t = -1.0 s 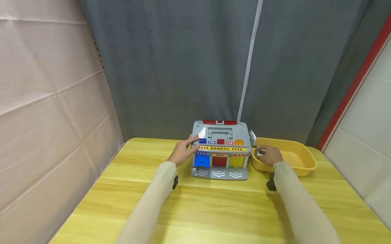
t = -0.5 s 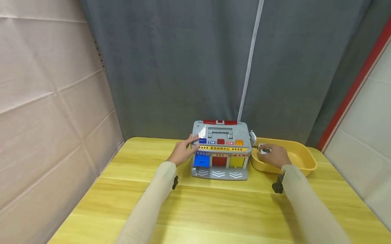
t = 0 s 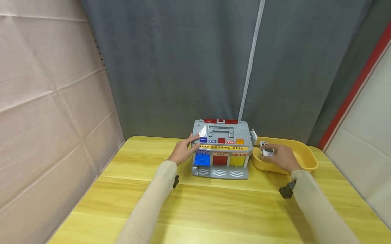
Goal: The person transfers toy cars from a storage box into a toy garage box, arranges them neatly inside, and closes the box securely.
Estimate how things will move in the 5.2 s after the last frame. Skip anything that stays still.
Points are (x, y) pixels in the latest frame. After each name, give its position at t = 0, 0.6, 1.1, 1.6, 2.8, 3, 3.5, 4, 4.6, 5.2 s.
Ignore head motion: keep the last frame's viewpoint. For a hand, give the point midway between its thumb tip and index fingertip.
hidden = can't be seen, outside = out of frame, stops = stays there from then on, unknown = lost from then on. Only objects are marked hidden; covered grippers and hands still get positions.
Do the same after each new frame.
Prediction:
white toy police car: (266, 150) (267, 155) (264, 163) (259, 169) (237, 175) (232, 175) (219, 175) (209, 174) (203, 173) (202, 172)
right hand: (261, 153) (263, 160) (261, 169) (255, 175) (233, 182) (228, 182) (214, 183) (202, 180) (202, 177) (206, 180)

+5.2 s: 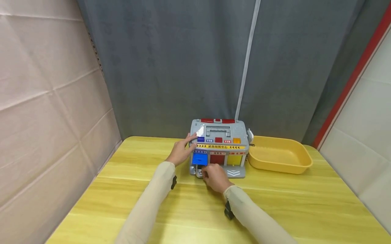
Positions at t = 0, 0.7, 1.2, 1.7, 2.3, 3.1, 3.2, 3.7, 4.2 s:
left hand: (197, 139) (197, 139) (197, 139) (197, 139) (197, 139) (192, 145) (193, 148) (196, 158) (196, 158)
right hand: (203, 179) (196, 183) (198, 184) (193, 179) (199, 175) (200, 182) (201, 182) (202, 184) (212, 178)

